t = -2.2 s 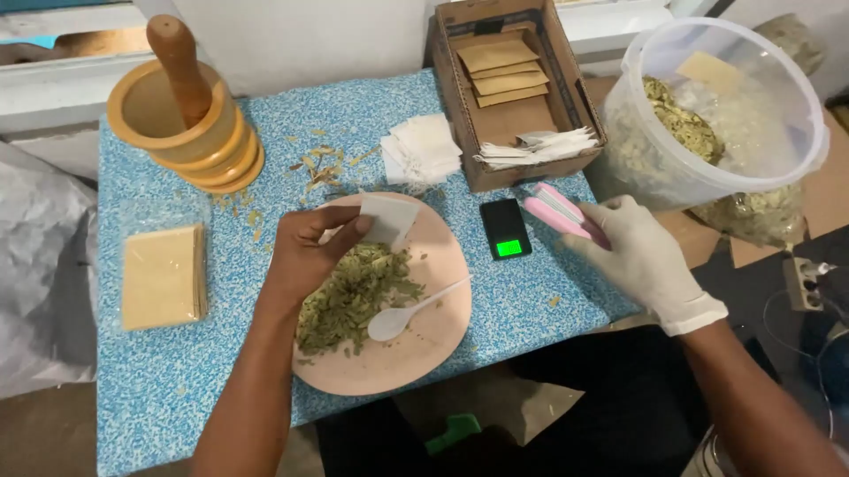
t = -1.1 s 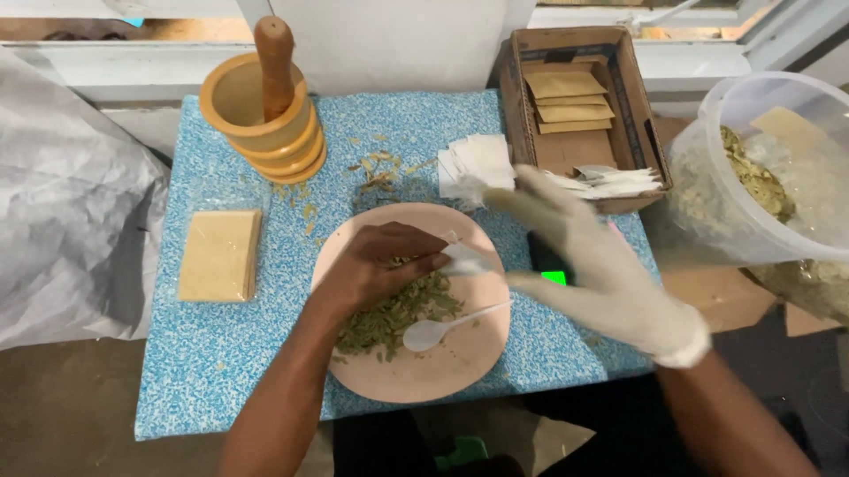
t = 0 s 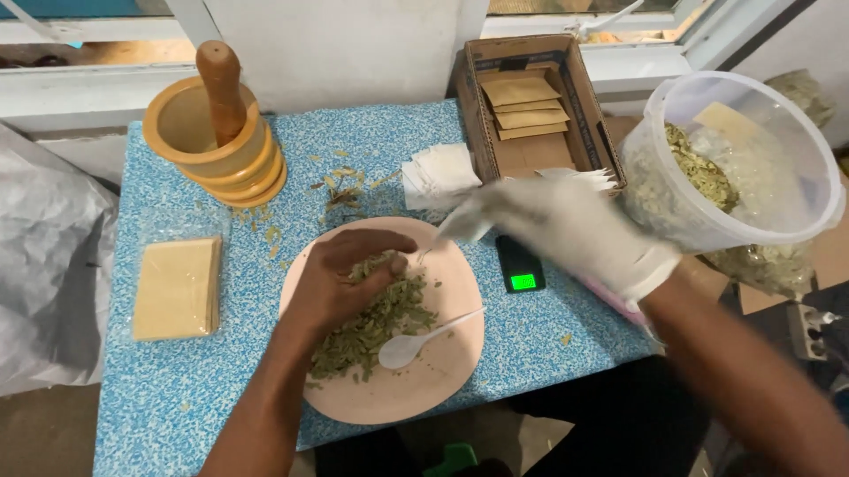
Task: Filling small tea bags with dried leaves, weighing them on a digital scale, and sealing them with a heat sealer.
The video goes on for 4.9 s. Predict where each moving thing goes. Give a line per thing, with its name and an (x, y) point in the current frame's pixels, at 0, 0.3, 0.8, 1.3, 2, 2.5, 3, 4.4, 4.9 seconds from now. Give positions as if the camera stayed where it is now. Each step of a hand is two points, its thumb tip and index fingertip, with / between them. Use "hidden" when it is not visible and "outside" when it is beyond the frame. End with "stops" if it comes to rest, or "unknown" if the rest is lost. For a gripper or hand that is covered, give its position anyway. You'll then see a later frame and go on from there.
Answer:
white tea bag: (458, 225) (562, 135) (555, 178) (555, 179) hidden hidden hidden hidden hidden
white tea bag: hidden hidden hidden hidden hidden hidden hidden (442, 165) (397, 242)
left hand: (406, 260)/(413, 240) (399, 253)/(411, 238) (393, 250)/(405, 239) (394, 251)/(405, 241) (392, 253)/(402, 239) (355, 228)/(364, 225) (344, 229)/(350, 222) (341, 222)/(351, 212) (403, 284)/(379, 216)
right hand: (480, 225)/(461, 207) (576, 129)/(563, 126) (572, 174)/(554, 171) (560, 235)/(564, 175) (568, 220)/(553, 187) (560, 229)/(551, 172) (543, 176)/(538, 135) (468, 156)/(465, 151) (397, 249)/(402, 240)

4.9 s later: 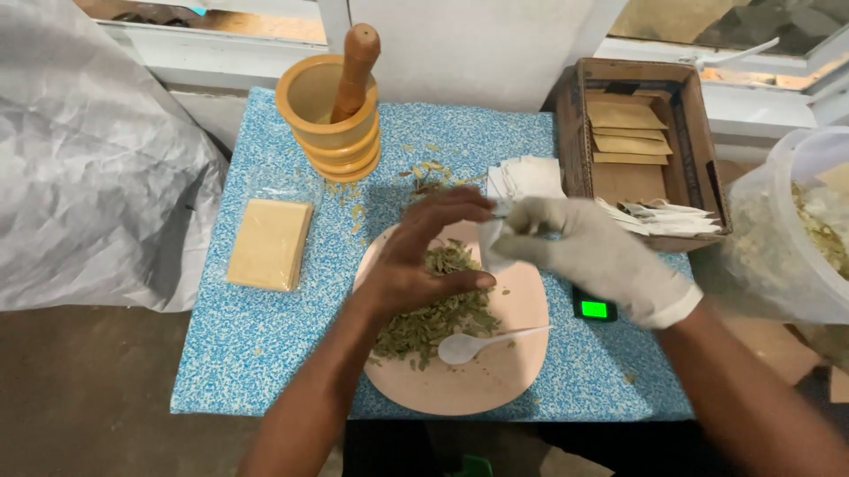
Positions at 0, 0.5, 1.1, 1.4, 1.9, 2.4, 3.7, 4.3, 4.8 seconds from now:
white tea bag: (495, 242) (494, 255) (486, 256) (487, 258) (468, 252) (452, 243) (451, 247) (454, 253) (465, 270)
white plastic spoon: (475, 343) (475, 343) (475, 343) (475, 343) (475, 343) (475, 343) (466, 335) (480, 314) (545, 286)
left hand: (495, 284)/(489, 214) (486, 255)/(492, 235) (484, 246)/(492, 231) (488, 251)/(496, 233) (480, 272)/(497, 215) (454, 271)/(462, 228) (452, 268)/(472, 232) (460, 270)/(476, 234) (451, 291)/(483, 251)
right hand: (494, 250)/(499, 242) (507, 244)/(499, 251) (504, 276)/(508, 252) (497, 277)/(501, 258) (484, 264)/(487, 251) (494, 275)/(500, 242) (480, 331)/(492, 334) (509, 318)/(503, 308) (602, 301)/(576, 276)

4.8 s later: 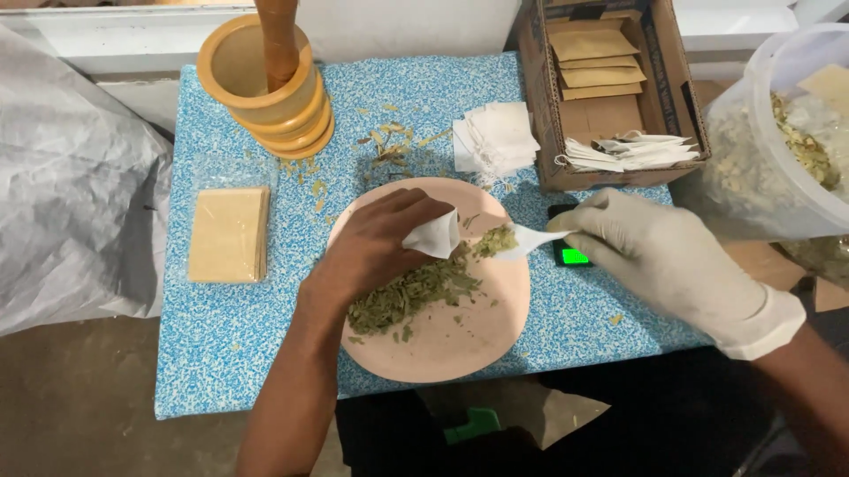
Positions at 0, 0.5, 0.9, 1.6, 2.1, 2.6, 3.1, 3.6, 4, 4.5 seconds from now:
white tea bag: (434, 235) (444, 247) (450, 254) (449, 251) (452, 253) (458, 258) (458, 255) (449, 226) (420, 203) (380, 188)
white plastic spoon: (517, 240) (506, 235) (502, 246) (520, 241) (512, 247) (503, 247) (500, 244) (498, 240) (496, 237) (398, 356)
left hand: (423, 258)/(450, 212) (428, 272)/(462, 222) (447, 282)/(473, 226) (457, 280)/(466, 223) (463, 286)/(469, 228) (472, 289)/(477, 235) (480, 283)/(471, 235) (470, 246)/(461, 206) (446, 220)/(431, 195) (413, 201)/(393, 178)
right hand: (576, 248)/(548, 225) (568, 236)/(545, 218) (554, 242)/(527, 228) (574, 242)/(550, 226) (566, 247)/(540, 231) (543, 237)/(535, 231) (514, 227)/(510, 226) (477, 197)/(543, 238) (557, 235)/(546, 218) (435, 355)/(431, 351)

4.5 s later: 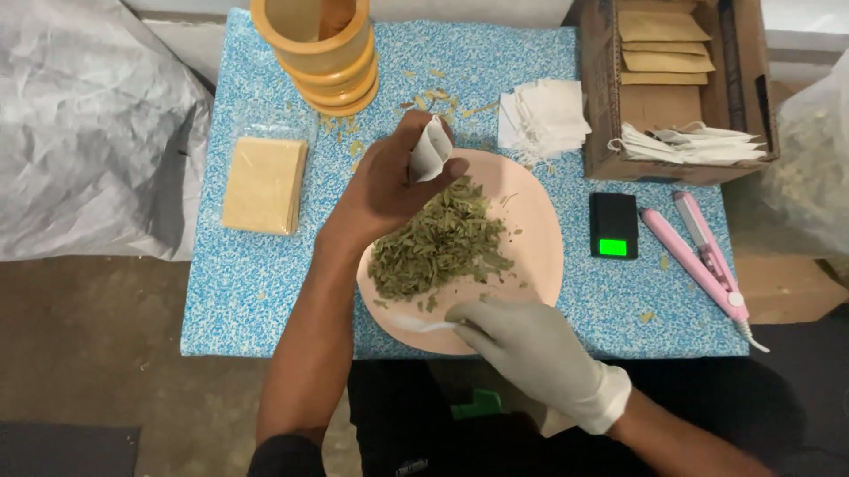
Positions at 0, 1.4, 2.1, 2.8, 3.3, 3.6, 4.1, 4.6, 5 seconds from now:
white tea bag: (428, 150) (458, 190) (459, 192) (458, 192) (461, 189) (460, 190) (443, 179) (432, 172) (430, 169)
white plastic spoon: (422, 325) (520, 259) (518, 267) (543, 270) (507, 282) (501, 276) (547, 202) (516, 156) (522, 225)
left hand: (462, 167)/(443, 141) (461, 222)/(476, 171) (452, 218)/(478, 173) (451, 218)/(475, 183) (452, 218)/(483, 172) (453, 218)/(482, 172) (444, 210)/(462, 157) (442, 208)/(456, 151) (456, 193)/(451, 154)
right hand: (459, 328)/(455, 324) (553, 262)/(543, 260) (561, 269)/(558, 274) (583, 270)/(571, 268) (548, 277)/(545, 286) (543, 273)/(539, 278) (590, 212)/(585, 207) (558, 153)/(564, 159) (565, 228)/(564, 232)

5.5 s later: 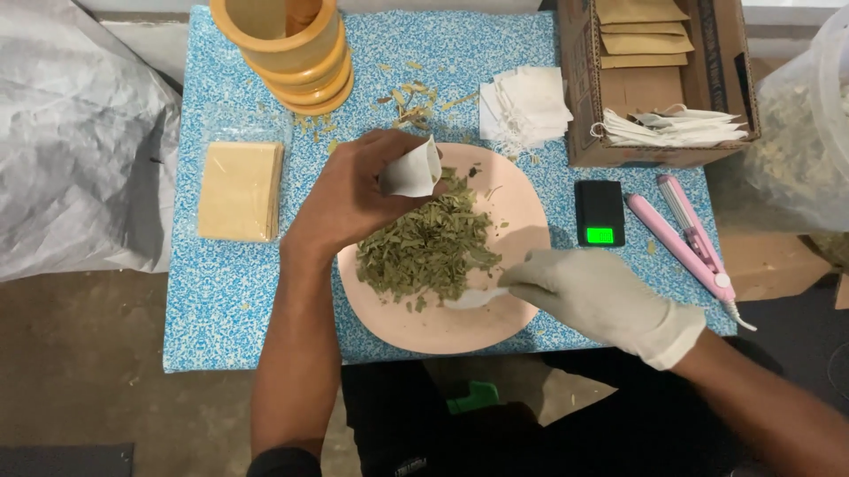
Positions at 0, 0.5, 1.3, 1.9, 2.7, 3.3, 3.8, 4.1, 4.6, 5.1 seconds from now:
white tea bag: (413, 171) (415, 173) (449, 212) (460, 220) (453, 197) (445, 184) (414, 162) (414, 163) (420, 172) (428, 178)
white plastic spoon: (475, 298) (473, 266) (538, 212) (518, 214) (506, 188) (495, 163) (468, 327) (447, 284) (462, 273) (493, 288)
left hand: (439, 195)/(432, 151) (431, 209)/(441, 149) (465, 246)/(475, 185) (473, 249)/(484, 196) (475, 220)/(473, 177) (475, 200)/(459, 160) (446, 167)/(440, 131) (451, 177)/(444, 135) (453, 185)/(456, 137) (457, 201)/(464, 141)
right hand: (512, 294)/(500, 285) (505, 261)/(486, 257) (598, 216)/(573, 197) (571, 211)/(551, 197) (525, 169)/(528, 209) (536, 152)/(599, 232) (504, 313)/(495, 315) (481, 278)/(477, 275) (491, 268)/(489, 264) (531, 277)/(532, 286)

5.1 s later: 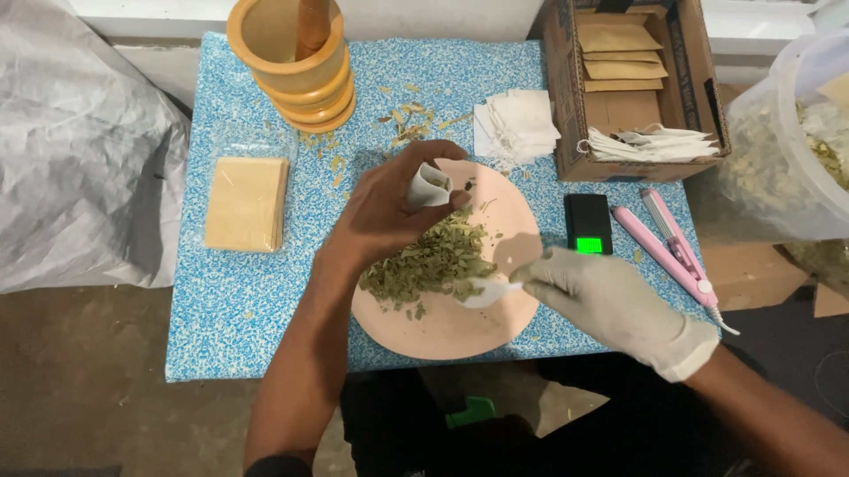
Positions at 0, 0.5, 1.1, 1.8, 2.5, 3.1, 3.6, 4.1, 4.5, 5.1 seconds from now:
white tea bag: (428, 187) (430, 189) (434, 193) (459, 221) (452, 207) (440, 193) (446, 196) (463, 197) (483, 205) (495, 194)
white plastic spoon: (491, 290) (463, 280) (484, 259) (507, 205) (485, 178) (472, 296) (464, 300) stops
left hand: (456, 208)/(462, 152) (457, 209)/(466, 150) (461, 215)/(470, 150) (489, 244)/(502, 170) (485, 217)/(461, 125) (465, 197)/(428, 110) (467, 188)/(416, 106) (488, 218)/(430, 105) (467, 212)/(469, 186) (475, 203)/(477, 194)
right hand: (526, 281)/(526, 290) (487, 276)/(504, 282) (522, 255)/(517, 256) (568, 206)/(545, 188) (565, 140)/(558, 156) (498, 288)/(496, 291) (468, 259)/(494, 209) (485, 204)/(494, 180) (506, 209)/(504, 191) (534, 194)/(524, 182)

